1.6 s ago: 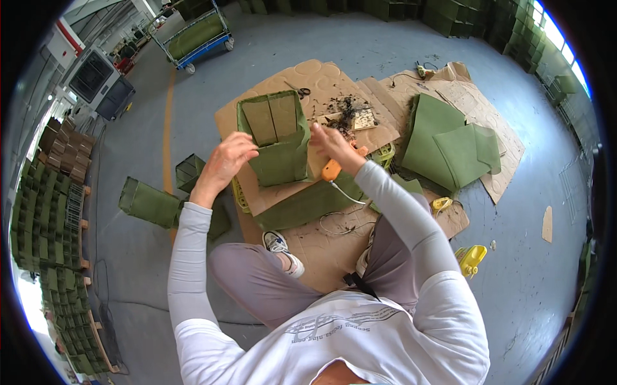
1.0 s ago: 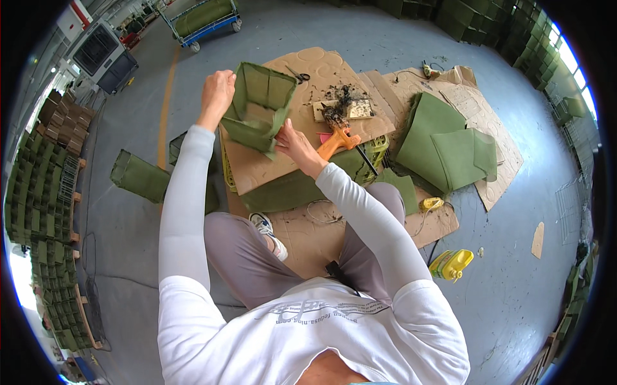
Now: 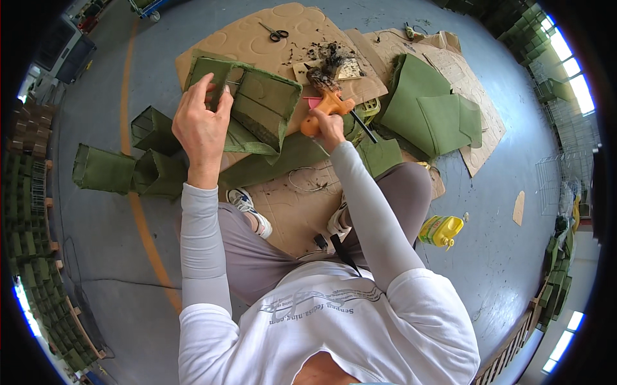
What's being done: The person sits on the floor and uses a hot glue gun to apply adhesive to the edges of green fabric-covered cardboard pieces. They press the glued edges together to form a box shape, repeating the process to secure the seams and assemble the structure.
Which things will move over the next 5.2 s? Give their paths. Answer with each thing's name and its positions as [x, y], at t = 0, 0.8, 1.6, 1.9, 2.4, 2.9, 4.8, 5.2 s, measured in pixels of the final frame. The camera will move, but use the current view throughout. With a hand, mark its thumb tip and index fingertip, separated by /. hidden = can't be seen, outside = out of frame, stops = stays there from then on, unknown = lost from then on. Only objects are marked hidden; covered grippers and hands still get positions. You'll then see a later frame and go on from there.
orange hot glue gun: [330, 101] [343, 91] [292, 176] [307, 178] [302, 177] [303, 174] [305, 181] [321, 180]
left hand: [223, 88]/[212, 74] [227, 84]/[215, 73] [272, 94]/[258, 79] [278, 92]/[263, 80] [277, 95]/[261, 86] [274, 96]/[259, 85] [262, 97]/[248, 83] [267, 99]/[254, 93]
right hand: [311, 108]/[315, 114] [349, 107]/[349, 82] [330, 206]/[331, 184] [336, 209]/[341, 190] [334, 203]/[341, 183] [334, 199]/[342, 180] [333, 207]/[339, 198] [342, 211]/[347, 203]

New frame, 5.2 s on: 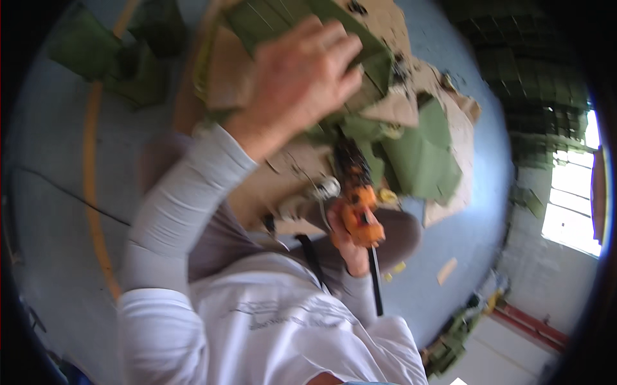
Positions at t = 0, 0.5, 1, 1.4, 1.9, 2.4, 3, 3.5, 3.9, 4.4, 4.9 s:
green fabric-covered wire box: [313, 53] [304, 24] [318, 31] [325, 45] [318, 52] [319, 63] [313, 67] stops
orange hot glue gun: [359, 194] [343, 180] [339, 183] [334, 191] [334, 198] [315, 209] [300, 216] [299, 215] [294, 219] [291, 220] [287, 220]
left hand: [356, 72]/[351, 55] [344, 69]/[345, 45] [353, 69]/[353, 47] [342, 60]/[344, 40] [341, 62]/[344, 42] [315, 65]/[319, 44] [282, 76]/[286, 52] [284, 80]/[290, 57] [280, 78]/[286, 55] [276, 73]/[279, 49] [273, 70]/[272, 46]
right hand: [326, 216]/[335, 210] [319, 204]/[332, 200] [317, 210]/[330, 203] [314, 216]/[326, 207] [313, 219]/[326, 210] [302, 232]/[313, 217] [292, 234]/[301, 217] [294, 235]/[303, 219] [289, 239]/[298, 223] [288, 239]/[296, 223] [283, 239]/[291, 222]

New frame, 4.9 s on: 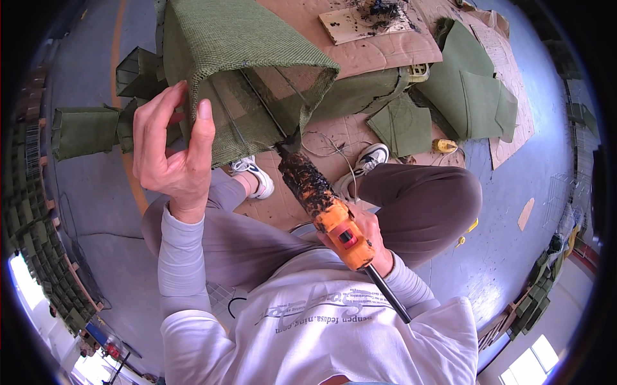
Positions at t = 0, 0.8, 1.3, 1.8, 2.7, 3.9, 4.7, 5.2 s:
green fabric-covered wire box: [243, 72] [244, 73] [245, 73] [245, 66] [233, 27] [244, 23] [208, 20] [213, 23]
orange hot glue gun: [328, 212] [320, 216] [327, 214] [361, 195] [383, 56] [362, 64] stops
left hand: [202, 99]/[181, 83] [196, 99]/[174, 82] [192, 97]/[170, 81] [215, 75]/[201, 60] outside outside [160, 55]/[147, 45] [179, 44]/[171, 28]
right hand: [321, 238]/[324, 219] [315, 244]/[316, 223] [316, 242]/[320, 221] [338, 229]/[346, 208] [387, 39]/[373, 39] outside/[324, 1] [311, 11]/outside outside

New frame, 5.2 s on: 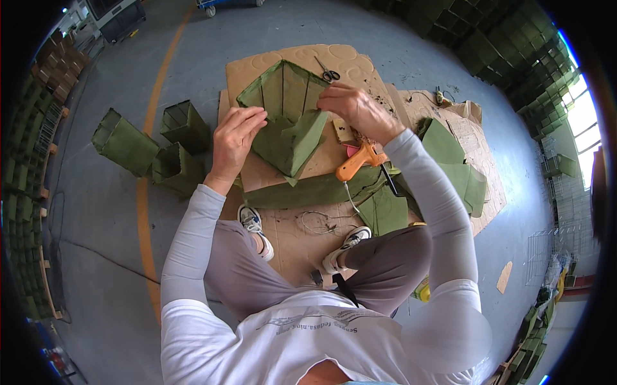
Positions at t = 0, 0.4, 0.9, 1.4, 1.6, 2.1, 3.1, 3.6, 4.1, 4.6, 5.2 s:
left hand: [262, 122]/[264, 111] [281, 138]/[274, 123] [274, 118]/[264, 96] [266, 84]/[258, 75] [258, 83]/[261, 76] [256, 85]/[262, 78] [293, 140]/[291, 132] [290, 140]/[291, 133] [290, 143]/[290, 135] [267, 125]/[270, 113] [274, 132]/[279, 124]
right hand: [330, 113]/[321, 104] [309, 126]/[304, 110] [295, 127]/[298, 117] [298, 127]/[300, 119] [296, 125]/[299, 118] [295, 130]/[299, 126] [298, 105]/[292, 100] [320, 145]/[310, 130] [313, 143]/[304, 132] [308, 136]/[297, 124] [298, 143]/[297, 127]

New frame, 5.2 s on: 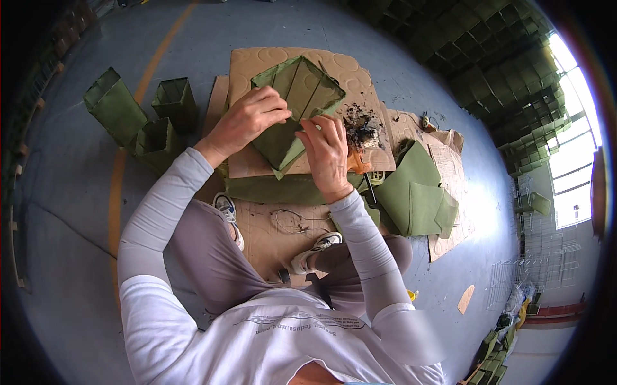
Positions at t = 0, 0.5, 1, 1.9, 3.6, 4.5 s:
left hand: [280, 122]/[287, 114] [283, 113]/[288, 103] [278, 116]/[284, 107] [278, 108]/[281, 101] [299, 98]/[300, 92] [282, 106]/[284, 100]
right hand: [300, 137]/[303, 121] [307, 132]/[306, 126] [297, 134]/[297, 122] [305, 130]/[302, 114] [322, 106]/[313, 97] [322, 97]/[320, 92]

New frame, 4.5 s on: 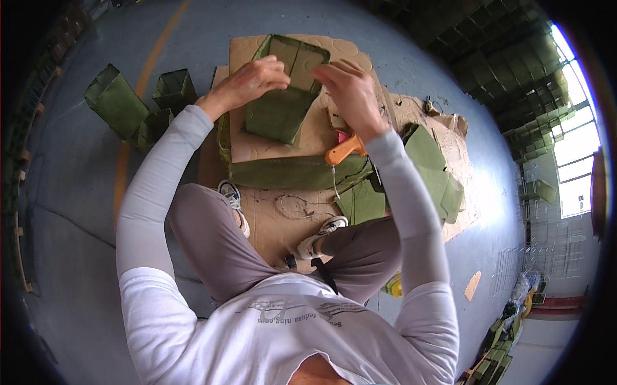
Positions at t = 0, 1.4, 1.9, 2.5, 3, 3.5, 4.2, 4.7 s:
green fabric-covered wire box: [285, 89] [271, 86] stops
left hand: [281, 88]/[283, 82] [260, 98]/[263, 88] [264, 99]/[266, 89] [262, 93]/[261, 84] [259, 97]/[256, 92] [260, 100]/[260, 91] [262, 101]/[263, 86] [260, 89]/[261, 74]
right hand: [320, 77]/[318, 72] [295, 98]/[282, 85] [286, 83]/[282, 83] [291, 84]/[286, 74] [285, 89]/[280, 82] [281, 94]/[275, 81] [283, 103]/[280, 81] [289, 96]/[289, 75]

